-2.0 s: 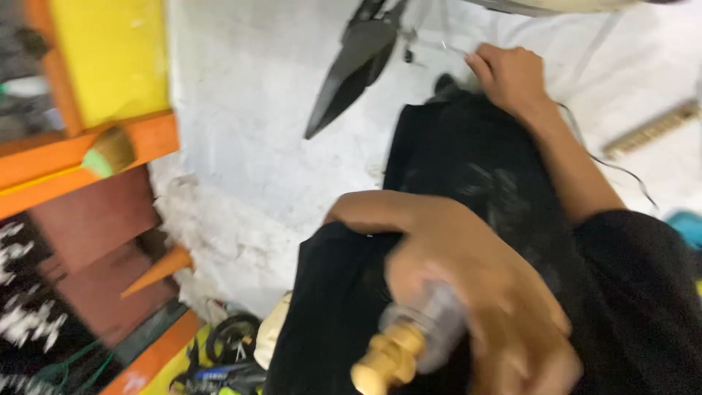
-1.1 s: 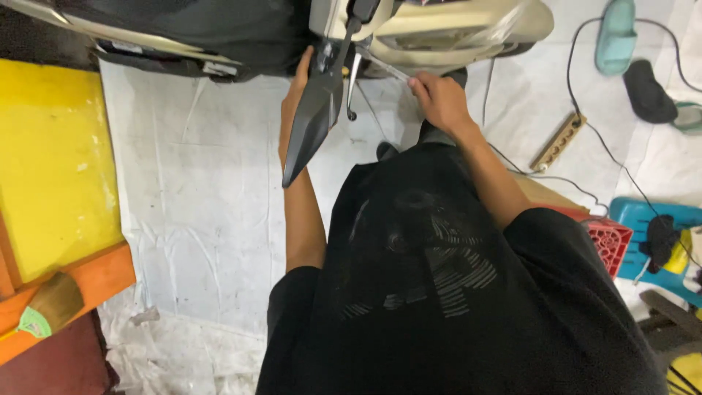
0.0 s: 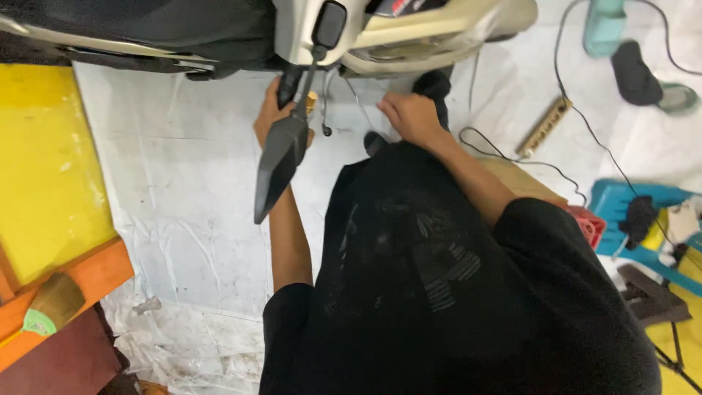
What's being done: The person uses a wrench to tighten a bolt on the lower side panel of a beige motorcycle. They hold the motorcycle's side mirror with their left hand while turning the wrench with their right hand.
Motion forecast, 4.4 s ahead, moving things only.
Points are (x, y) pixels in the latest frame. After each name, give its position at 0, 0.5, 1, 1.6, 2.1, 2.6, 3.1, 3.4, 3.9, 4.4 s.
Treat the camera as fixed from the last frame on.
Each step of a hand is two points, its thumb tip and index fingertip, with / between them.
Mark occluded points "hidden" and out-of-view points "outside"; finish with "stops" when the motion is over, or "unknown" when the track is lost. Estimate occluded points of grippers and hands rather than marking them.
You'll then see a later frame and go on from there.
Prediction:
thin silver wrench-like tool: (369, 98) (368, 89) (363, 98) (356, 125) (366, 109) (365, 93) (363, 107) (365, 89) (368, 98) (361, 116)
left hand: (307, 113)/(296, 87) (305, 123)/(306, 109) (307, 124)/(304, 117) (309, 122)/(304, 117) (305, 116)/(296, 108) (303, 121)/(300, 114) (305, 121)/(300, 121) (307, 108)/(293, 90) (306, 115)/(296, 103) (305, 110)/(288, 92)
right hand: (381, 109)/(393, 118) (386, 99)/(395, 102) (386, 104)/(396, 106) (381, 121)/(391, 121) (381, 115)/(394, 117) (381, 107)/(396, 113) (379, 107)/(394, 114) (384, 105)/(400, 112) (381, 103)/(397, 110) (381, 116)/(395, 121)

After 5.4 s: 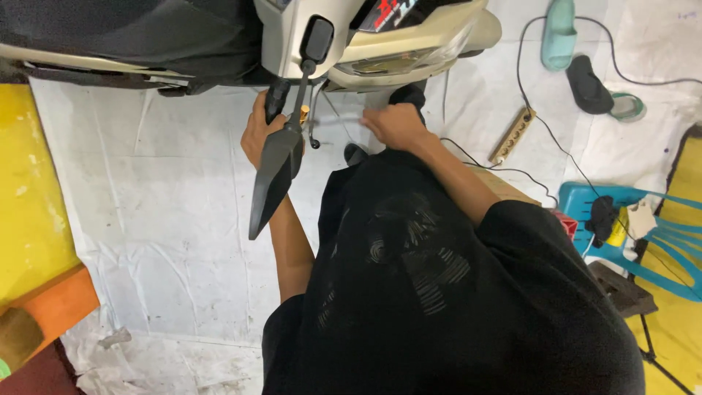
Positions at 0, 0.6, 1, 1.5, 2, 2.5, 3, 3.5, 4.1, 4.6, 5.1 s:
thin silver wrench-like tool: (347, 115) (349, 108) (350, 115) (344, 134) (340, 138) (343, 133) (352, 108) (350, 96) (337, 130) (350, 117) (350, 92)
left hand: (288, 126)/(279, 117) (281, 113)/(267, 87) stops
right hand: (363, 123)/(372, 124) (364, 116)/(375, 122) (364, 117)/(380, 128) (364, 126)/(376, 134) (361, 136)/(373, 139) (363, 134)/(375, 139) (367, 117)/(381, 125) (367, 108)/(381, 115) (360, 125)/(373, 130) (365, 120)/(379, 128) (365, 107)/(379, 117)

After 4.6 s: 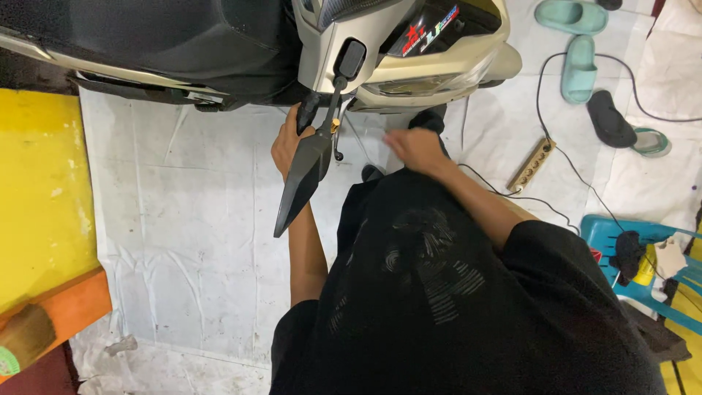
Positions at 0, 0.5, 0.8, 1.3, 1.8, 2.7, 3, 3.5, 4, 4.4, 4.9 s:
thin silver wrench-like tool: (370, 134) (371, 111) (359, 145) (371, 122) (371, 114) (364, 126) (367, 110) (366, 125) (354, 144) (360, 139) (357, 145)
left hand: (308, 125)/(296, 103) (308, 123)/(296, 99) (317, 132)/(310, 122) (312, 122)/(298, 98) (309, 125)/(296, 103) (307, 123)/(294, 101) (309, 122)/(295, 100) (312, 135)/(305, 124) (304, 124)/(292, 103) (307, 129)/(298, 105) (308, 129)/(298, 105)
right hand: (384, 138)/(396, 146) (384, 125)/(397, 135) (377, 146)/(390, 152) (383, 132)/(395, 141) (386, 126)/(397, 134) (379, 125)/(393, 135) (381, 121)/(392, 133) (379, 124)/(391, 135) (376, 134)/(387, 142) (380, 135)/(388, 136) (376, 143)/(383, 144)

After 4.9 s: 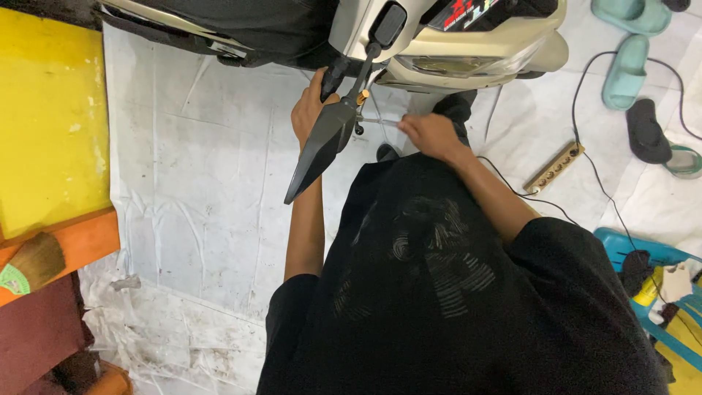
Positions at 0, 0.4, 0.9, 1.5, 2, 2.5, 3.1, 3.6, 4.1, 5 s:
thin silver wrench-like tool: (381, 122) (379, 125) (383, 118) (400, 93) (384, 116) (381, 115) (395, 88) (390, 105) (381, 119) (383, 125)
left hand: (333, 99)/(326, 71) (333, 96)/(326, 70) (333, 96)/(326, 70) (336, 98)/(331, 79) (339, 98)/(332, 90) (332, 87)/(324, 61) (336, 88)/(324, 60) (336, 89)/(325, 61) stops
right hand: (402, 122)/(408, 125) (401, 125)/(408, 125) (400, 124)/(409, 127) (416, 103)/(423, 111) (405, 109)/(414, 120) (402, 117)/(415, 126) (410, 100)/(421, 113) (405, 107)/(419, 118) (403, 115)/(415, 123) (402, 125)/(413, 132)

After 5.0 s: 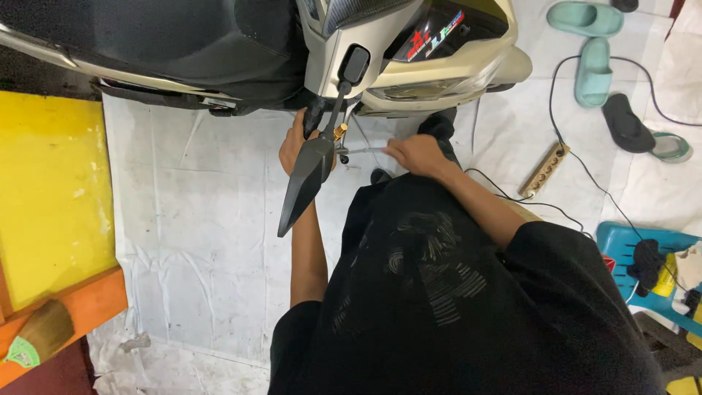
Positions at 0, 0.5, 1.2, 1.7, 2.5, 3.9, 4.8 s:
small clear spray bottle with gold nozzle: (339, 133) (339, 132) (338, 130) (338, 132) (338, 132) (339, 131) (324, 121)
thin silver wrench-like tool: (367, 150) (377, 126) (364, 145) (368, 135) (368, 144) (373, 122) (380, 120)
right hand: (385, 148)/(397, 153) (389, 134)/(402, 141) (384, 141)/(397, 149) (385, 138)/(397, 143) (384, 143)/(396, 150) (391, 128)/(403, 138) (392, 125)/(403, 136)

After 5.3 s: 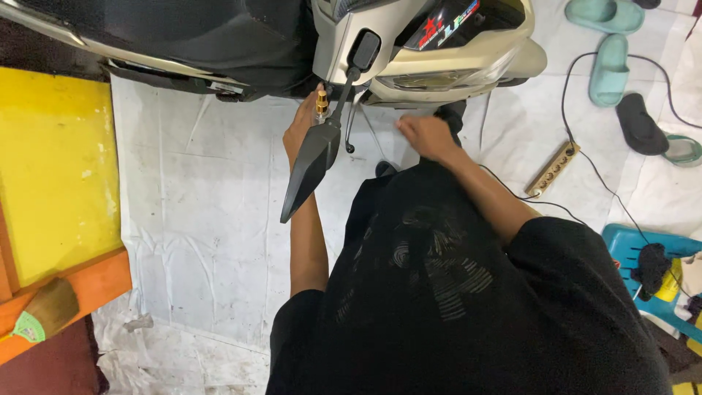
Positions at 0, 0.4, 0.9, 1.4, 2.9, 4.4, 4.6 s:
small clear spray bottle with gold nozzle: (321, 110) (328, 110) (331, 111) (333, 111) (334, 114) (316, 116) (307, 116)
thin silver wrench-like tool: (384, 121) (385, 113) (384, 114) (385, 113) (378, 140) (379, 151) (377, 135)
left hand: (333, 118)/(319, 88) (336, 120)/(320, 88) (334, 122)/(319, 89) (336, 121)/(321, 90) (337, 117)/(320, 90) (328, 123)/(302, 95) (322, 123)/(298, 97)
right hand: (396, 122)/(409, 133) (400, 119)/(409, 129) (398, 121)/(412, 131) (399, 121)/(410, 129) (395, 142)/(403, 149) (385, 150)/(391, 157) (382, 144)/(388, 155)

